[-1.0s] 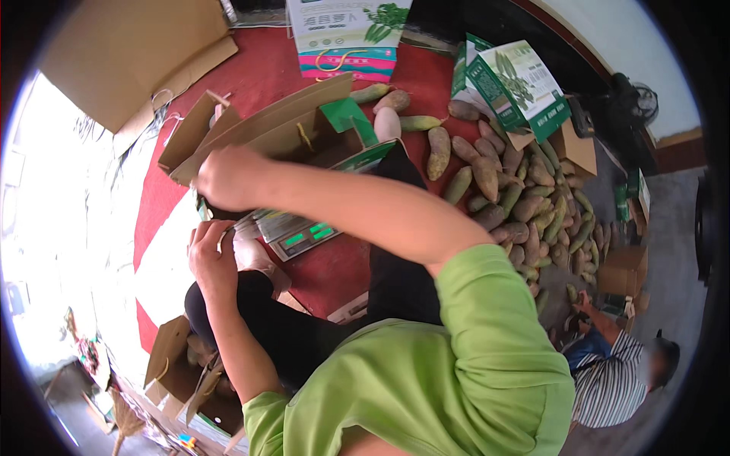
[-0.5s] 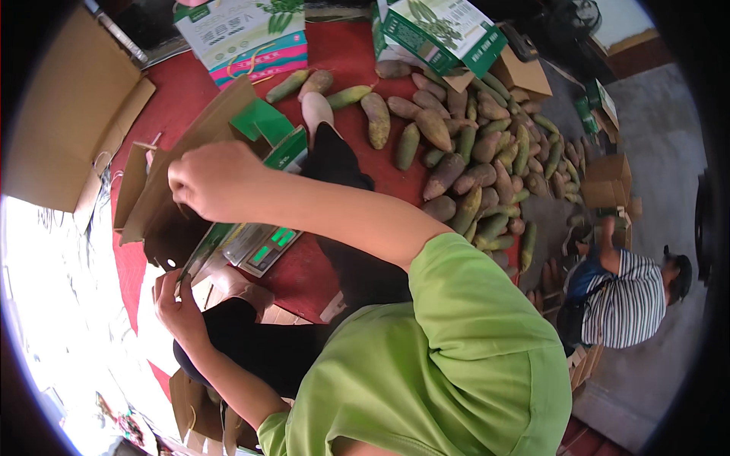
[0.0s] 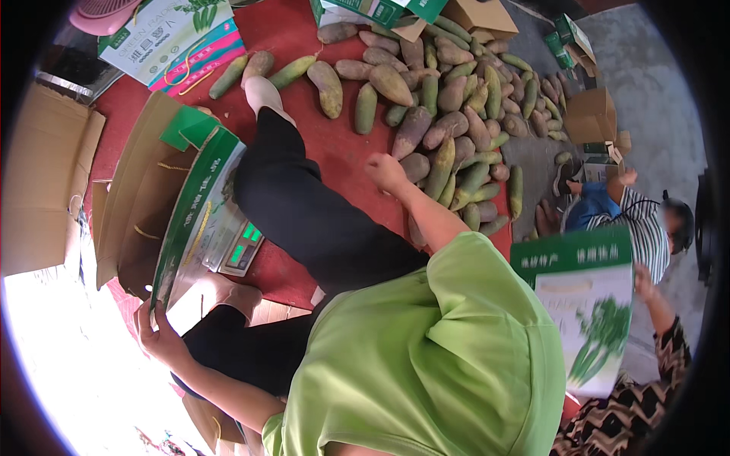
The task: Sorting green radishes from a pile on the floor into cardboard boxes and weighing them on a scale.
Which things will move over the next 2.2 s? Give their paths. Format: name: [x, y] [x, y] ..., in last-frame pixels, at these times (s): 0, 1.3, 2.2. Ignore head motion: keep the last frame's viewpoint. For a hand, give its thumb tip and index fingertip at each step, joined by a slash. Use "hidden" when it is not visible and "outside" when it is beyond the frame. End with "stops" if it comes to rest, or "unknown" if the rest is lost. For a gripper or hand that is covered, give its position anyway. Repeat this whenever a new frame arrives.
right hand: [370, 167]/[370, 167] [442, 149]/[449, 141] [439, 148]/[436, 142]

